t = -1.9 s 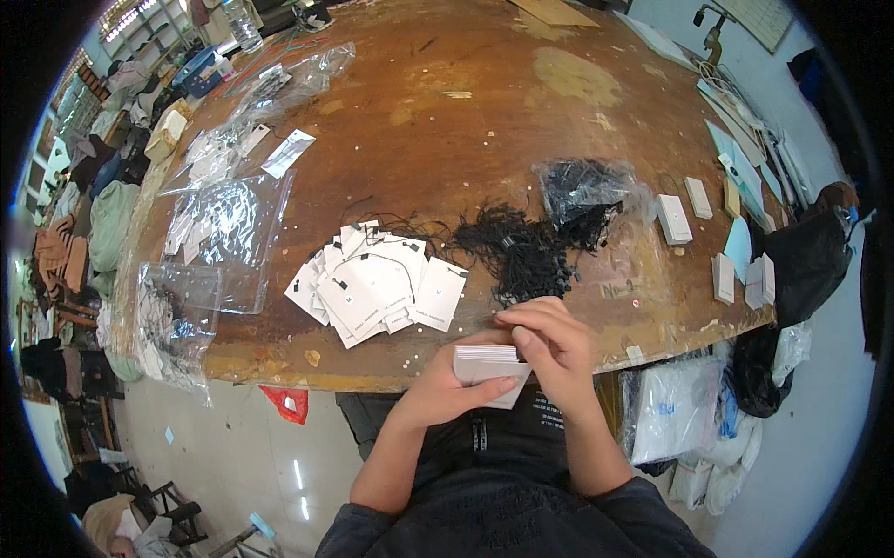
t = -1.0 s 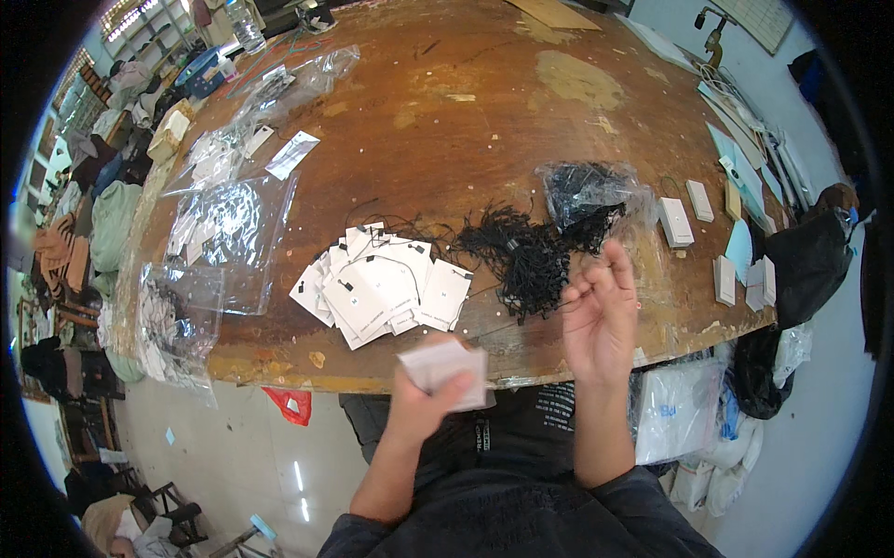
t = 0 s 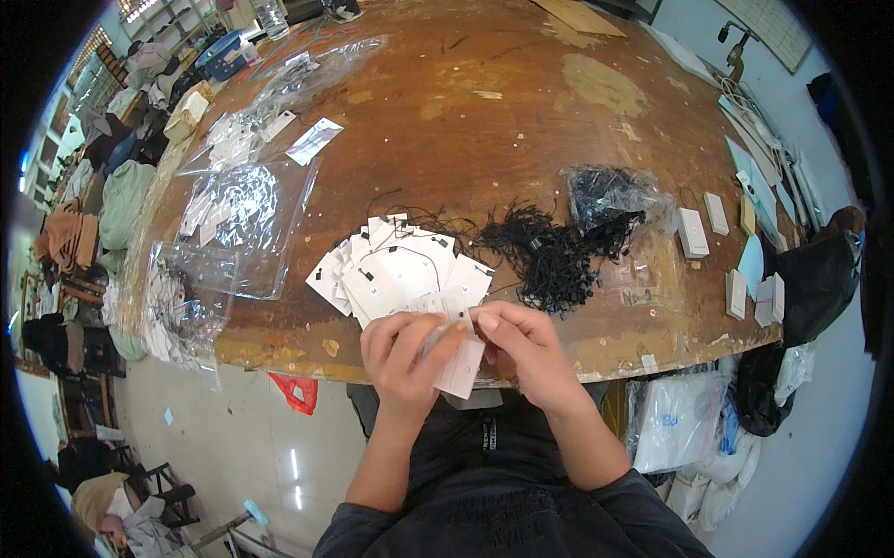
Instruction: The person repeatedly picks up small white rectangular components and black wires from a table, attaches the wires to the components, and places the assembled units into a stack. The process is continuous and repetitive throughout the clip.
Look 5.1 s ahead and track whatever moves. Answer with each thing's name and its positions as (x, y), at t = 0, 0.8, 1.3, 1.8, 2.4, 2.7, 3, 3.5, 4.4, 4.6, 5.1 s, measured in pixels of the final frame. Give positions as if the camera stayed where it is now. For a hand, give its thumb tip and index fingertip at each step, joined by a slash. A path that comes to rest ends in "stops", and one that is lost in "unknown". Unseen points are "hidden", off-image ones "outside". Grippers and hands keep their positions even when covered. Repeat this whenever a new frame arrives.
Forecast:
stack of white cards: (455, 363) (382, 344) (422, 339) (418, 333) (455, 363) (459, 373) (314, 300) (363, 328) (495, 352) (454, 329) (442, 355)
white card tag: (450, 312) (411, 273) (411, 273) (411, 273) (411, 273) (411, 273) (411, 273) hidden hidden hidden hidden
white card tag: hidden hidden hidden (452, 319) (457, 307) (476, 322) (364, 267) (385, 284) stops
black string: (468, 315) (413, 262) (413, 262) (413, 262) (413, 262) (413, 262) hidden hidden hidden hidden hidden
black string: hidden (515, 285) (575, 308) (466, 309) (470, 307) (485, 310) (367, 240) (380, 265) stops
black string: hidden hidden hidden hidden hidden hidden (553, 260) (567, 257) (611, 300) (535, 306) (481, 308)
left hand: (452, 347)/(460, 336) (418, 333)/(404, 306) (433, 330)/(430, 305) (446, 321)/(437, 303) (465, 338)/(464, 322) (463, 347)/(460, 332) (326, 285)/(312, 270) (377, 318)/(364, 295) (510, 359)/(509, 338) (469, 328)/(468, 305) (464, 335)/(459, 318)
right hand: (474, 327)/(477, 333) (516, 294)/(517, 287) (590, 307)/(588, 321) (476, 308)/(477, 305) (476, 313)/(481, 314) (543, 261)/(548, 280) (556, 260)/(568, 271) (572, 261)/(577, 270) (650, 264)/(639, 260) (543, 306)/(538, 305) (488, 319)/(485, 319)

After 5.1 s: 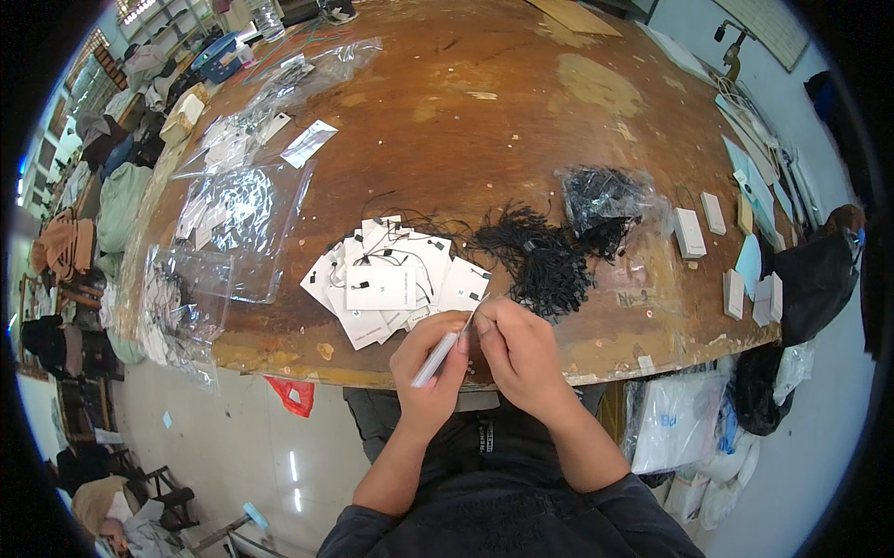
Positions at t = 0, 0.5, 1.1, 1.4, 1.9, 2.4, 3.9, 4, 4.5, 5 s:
stack of white cards: (436, 359) (461, 370) (301, 292) (330, 331) (384, 329) (413, 328) (316, 316) (333, 329) (472, 362) (459, 359)
white card tag: (465, 324) (451, 317) (392, 283) (392, 283) (392, 283) (392, 283) hidden hidden hidden hidden
white card tag: hidden hidden hidden hidden hidden (442, 315) (392, 289) stops
black string: (475, 311) (468, 327) (410, 270) (410, 270) hidden hidden hidden hidden hidden hidden
black string: hidden hidden hidden (487, 287) (484, 341) (469, 300) (405, 263) stops
black string: hidden hidden hidden hidden hidden hidden hidden (497, 295) (495, 327) (487, 324)
left hand: (459, 338)/(453, 321) (450, 348)/(461, 338) (319, 278)/(308, 262) (355, 315)/(347, 309) (400, 316)/(396, 293) (441, 324)/(426, 297) (324, 298)/(318, 283) (355, 311)/(347, 296) (485, 352)/(491, 335) (475, 353)/(478, 327)
right hand: (482, 322)/(479, 322) (474, 327)/(472, 341) (510, 306)/(517, 286) (508, 296)/(504, 286) (499, 340)/(498, 332) (471, 315)/(468, 315) (512, 318)/(502, 301) (513, 306)/(507, 294) (498, 332)/(494, 325) (497, 332)/(496, 323)

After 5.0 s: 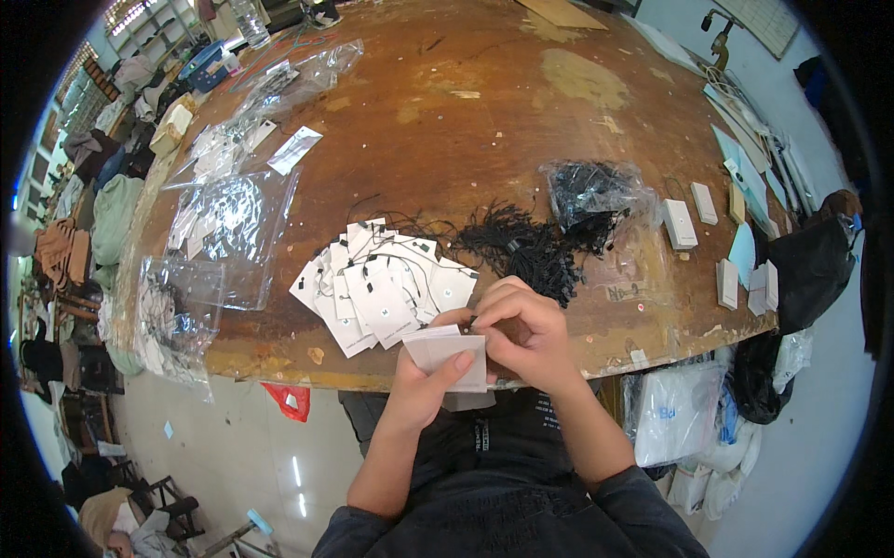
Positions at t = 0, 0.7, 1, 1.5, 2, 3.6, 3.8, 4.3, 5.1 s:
stack of white cards: (447, 360) (407, 338) (411, 334) (420, 359) (371, 336) (500, 373) (439, 342) (407, 339) (323, 310)
white card tag: hidden hidden (444, 316) (443, 319) (404, 301) (398, 320) stops
white card tag: hidden hidden hidden hidden hidden hidden hidden (442, 311) (375, 288)
black string: (472, 324) (567, 292) (468, 308) (450, 309) (413, 287) (390, 290) (390, 290) (390, 290) hidden
black string: hidden hidden hidden hidden (553, 234) (553, 332) (595, 283) (459, 307) (367, 271)
left hand: (462, 353)/(465, 327) (410, 327)/(412, 302) (441, 326)/(434, 309) (447, 337)/(438, 321) (404, 315)/(394, 305) (516, 381)/(520, 364) (455, 334)/(466, 320) (439, 327)/(428, 309) (355, 299)/(339, 284)
right hand: (484, 331)/(482, 323) (589, 292)/(579, 307) (471, 316)/(472, 311) (456, 319)/(461, 315) (543, 243)/(550, 258) (574, 293)/(570, 274) (592, 278)/(589, 264) (465, 316)/(470, 314) (536, 271)/(542, 265)

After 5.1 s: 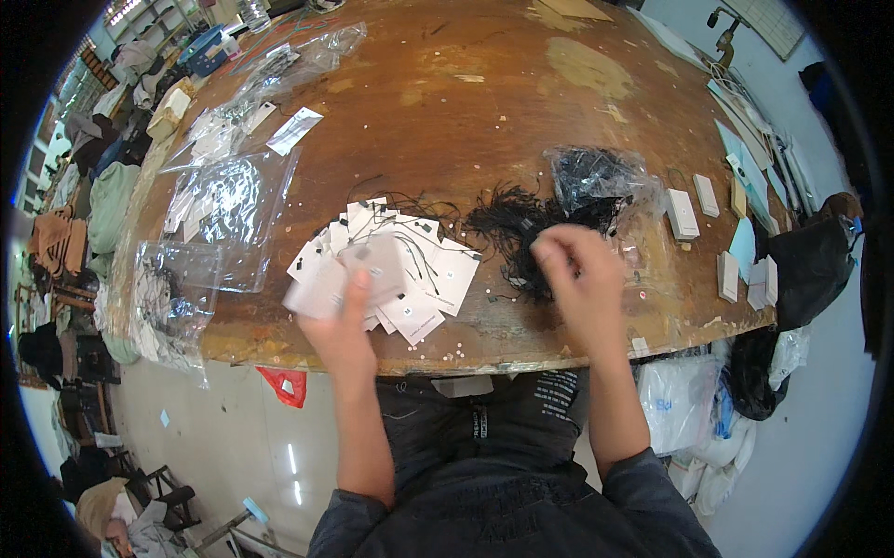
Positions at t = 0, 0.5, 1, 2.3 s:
stack of white cards: (321, 290) (435, 330) (388, 311) (443, 317)
white card tag: (376, 268) (358, 279) stops
black string: hidden (509, 269) (535, 296) (516, 288)
left hand: (355, 279)/(338, 264) (445, 325)/(450, 305) (394, 298)/(397, 277) (475, 321)/(478, 309)
right hand: (540, 254)/(545, 248) (513, 282)/(506, 269) (538, 300)/(541, 303) (549, 259)/(544, 290)

